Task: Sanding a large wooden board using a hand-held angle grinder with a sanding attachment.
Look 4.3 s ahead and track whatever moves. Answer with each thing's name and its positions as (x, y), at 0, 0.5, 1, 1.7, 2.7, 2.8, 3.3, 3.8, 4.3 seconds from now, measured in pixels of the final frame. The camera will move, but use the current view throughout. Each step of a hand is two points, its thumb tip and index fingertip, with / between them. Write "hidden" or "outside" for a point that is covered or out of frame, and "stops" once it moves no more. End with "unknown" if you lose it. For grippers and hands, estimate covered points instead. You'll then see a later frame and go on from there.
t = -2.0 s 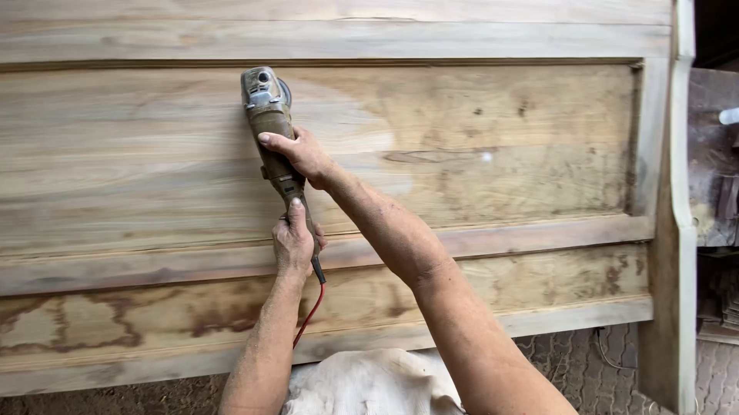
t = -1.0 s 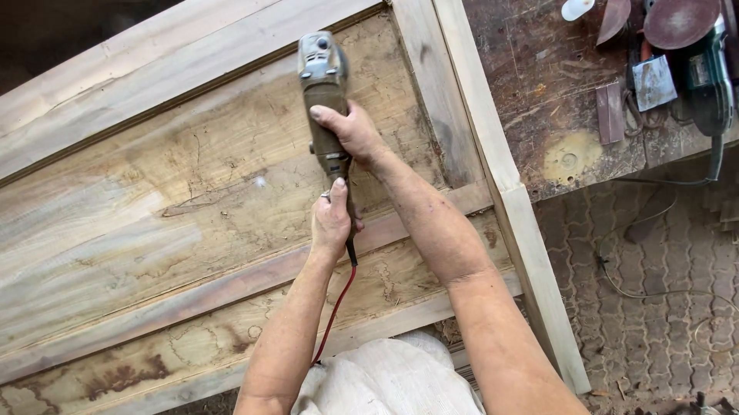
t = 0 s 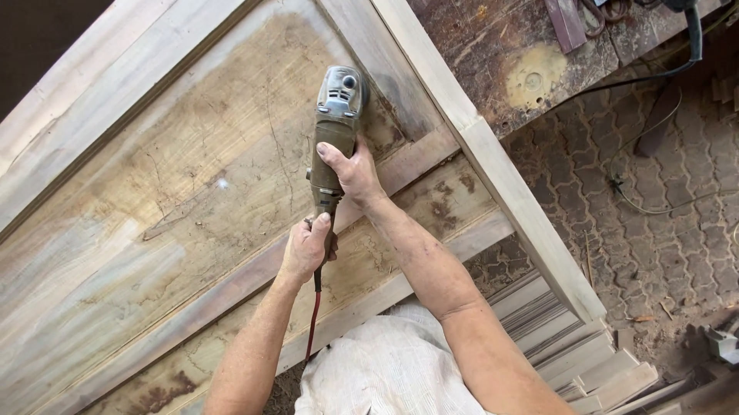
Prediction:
olive and silver angle grinder with sanding disc: (334, 142) (360, 187) (333, 222) (348, 186) (261, 66) (264, 57) (186, 150) (49, 335) (23, 352)
left hand: (325, 212)/(332, 242) (343, 255)/(341, 278) (329, 289)/(324, 307) (331, 253)/(320, 279) (285, 147)/(309, 182) (289, 141)/(312, 177) (228, 212)/(260, 242) (97, 363)/(134, 358) (80, 376)/(120, 368)
right hand: (306, 150)/(323, 141) (340, 199)/(352, 179) (306, 238)/(319, 215) (332, 194)/(340, 179) (234, 84)/(249, 71) (234, 70)/(253, 60) (165, 165)/(185, 153) (36, 358)/(55, 338) outside/(36, 350)

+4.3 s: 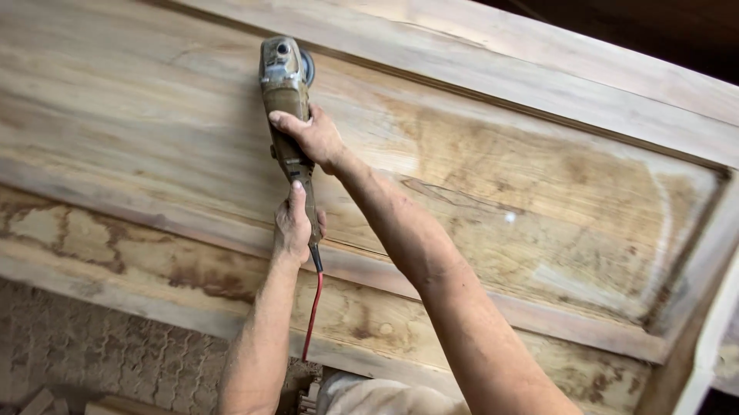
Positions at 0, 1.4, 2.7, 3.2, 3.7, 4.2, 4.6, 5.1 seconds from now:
olive and silver angle grinder with sanding disc: (288, 112) (682, 175) (138, 140) (200, 106) (491, 140) (722, 195) (713, 233) outside
left hand: (295, 181)/(314, 207) (633, 236)/(616, 272) (158, 210)/(189, 236) (205, 186)/(228, 211) (459, 212)/(463, 250) (654, 247)/(623, 289) (622, 254)/(595, 289) (653, 216)/(614, 252)
right hand: (252, 120)/(276, 115) (684, 179)/(661, 170) (98, 151)/(113, 137) (143, 111)/(181, 108) (482, 145)/(471, 139) (729, 188)/(691, 183) outside/(732, 218) outside

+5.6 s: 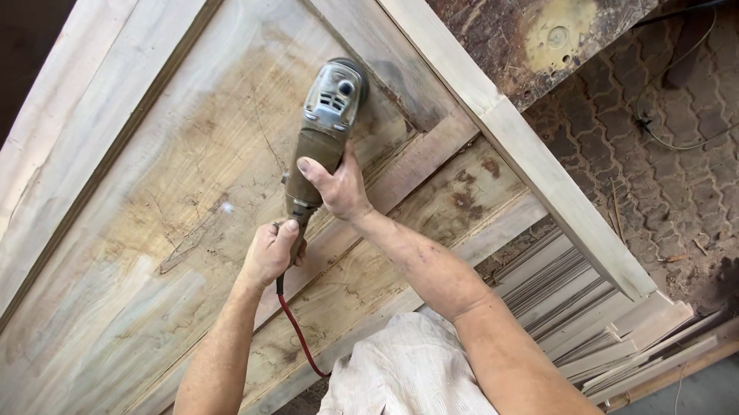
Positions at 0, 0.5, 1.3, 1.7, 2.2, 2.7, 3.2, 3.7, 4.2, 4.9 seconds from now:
olive and silver angle grinder with sanding disc: (321, 144) (360, 187) (317, 247) (402, 190) (306, 269) (218, 342) (261, 302) (386, 177) (292, 245) (308, 249)
left hand: (294, 220)/(299, 242) (327, 255)/(323, 271) (293, 310)/(295, 327) (376, 261)/(366, 281) (300, 331)/(299, 347) (235, 392)/(252, 407) (261, 356)/(269, 372) (369, 248)/(365, 274) (303, 308)/(313, 332) (332, 317)/(339, 317)
right hand: (289, 162)/(311, 140) (333, 203)/(350, 181) (294, 268)/(312, 238) (379, 209)/(393, 192) (287, 293)/(295, 267) (183, 379)/(210, 344) (244, 334)/(255, 298) (362, 198)/(373, 169) (290, 267)/(291, 242) (297, 278)/(300, 255)

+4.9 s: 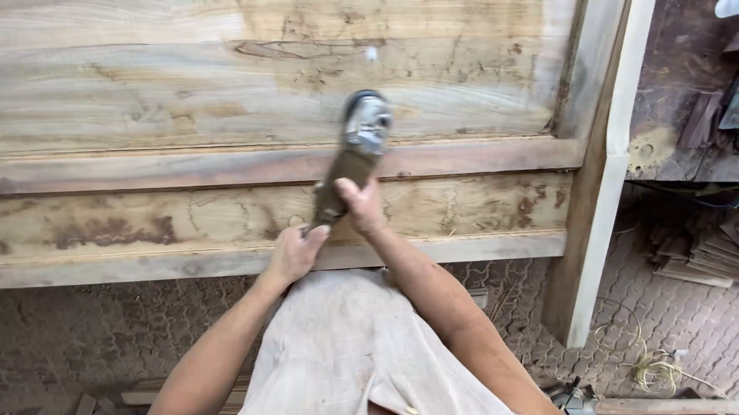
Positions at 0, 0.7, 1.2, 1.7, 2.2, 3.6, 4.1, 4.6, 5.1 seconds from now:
olive and silver angle grinder with sanding disc: (353, 165) (386, 180) (195, 194) (53, 207) (294, 173) (189, 167) (444, 138) (375, 169) (100, 200)
left hand: (327, 238)/(327, 242) (349, 242)/(332, 261) (174, 259)/(176, 288) (69, 263)/(113, 283) (274, 238)/(271, 270) (205, 232)/(239, 264) (417, 209)/(408, 240) (344, 239)/(334, 261) (118, 263)/(150, 290)
right hand: (332, 182)/(340, 165) (373, 197)/(383, 178) (183, 224)/(197, 206) (20, 236)/(70, 204) (270, 194)/(291, 169) (177, 196)/(200, 176) (427, 162)/(423, 151) (368, 182)/(371, 166) (86, 228)/(97, 210)

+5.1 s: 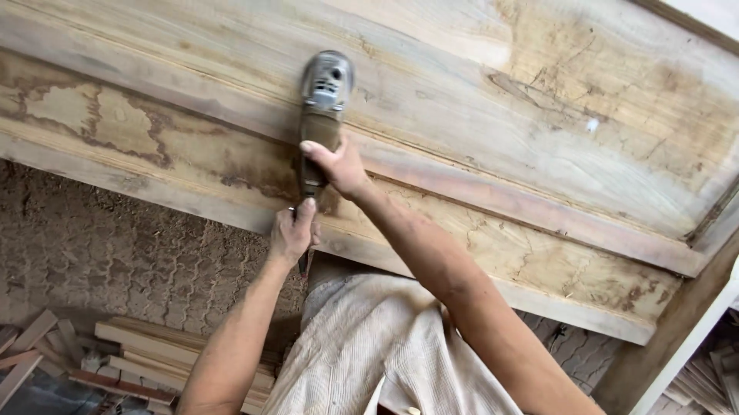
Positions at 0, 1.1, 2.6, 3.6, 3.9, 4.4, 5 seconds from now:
olive and silver angle grinder with sanding disc: (320, 127) (438, 152) (176, 96) (8, 55) outside (141, 91) (509, 166)
left hand: (311, 199)/(318, 235) (403, 213)/(377, 240) (160, 169)/(167, 201) (14, 128)/(52, 167) outside/(2, 155) (132, 170)/(162, 183) (461, 219)/(435, 241)
right hand: (297, 150)/(303, 133) (416, 164)/(421, 153) (142, 115)/(169, 101) outside/(4, 67) outside (96, 102)/(139, 92) (490, 168)/(490, 155)

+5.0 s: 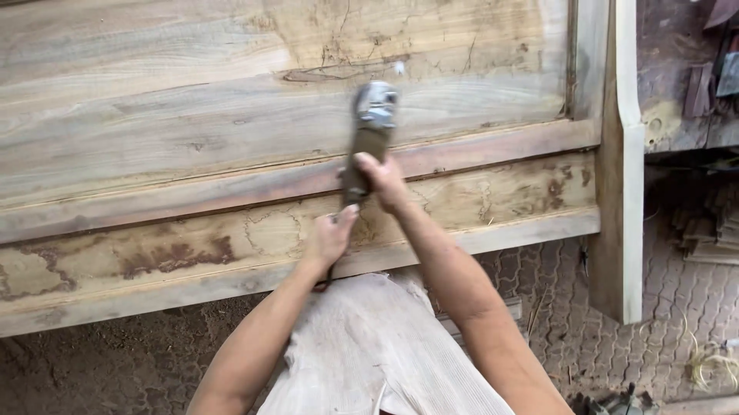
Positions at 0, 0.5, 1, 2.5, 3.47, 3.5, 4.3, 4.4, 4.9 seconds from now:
olive and silver angle grinder with sanding disc: (368, 145) (347, 137) (248, 173) (567, 80) (484, 109) (467, 109) (471, 121) (504, 115) (511, 114)
left hand: (358, 209)/(355, 239) (335, 218)/(337, 218) (264, 232)/(295, 246) (536, 136)/(510, 164) (471, 173)/(455, 205) (459, 175)/(444, 209) (466, 181)/(471, 223) (489, 174)/(490, 214) (499, 173)/(473, 206)
right hand: (347, 157)/(353, 145) (334, 157)/(334, 146) (238, 192)/(247, 186) (580, 84)/(562, 78) (475, 123)/(470, 110) (462, 123)/(458, 109) (458, 131)/(451, 123) (496, 126)/(490, 114) (505, 121)/(492, 123)

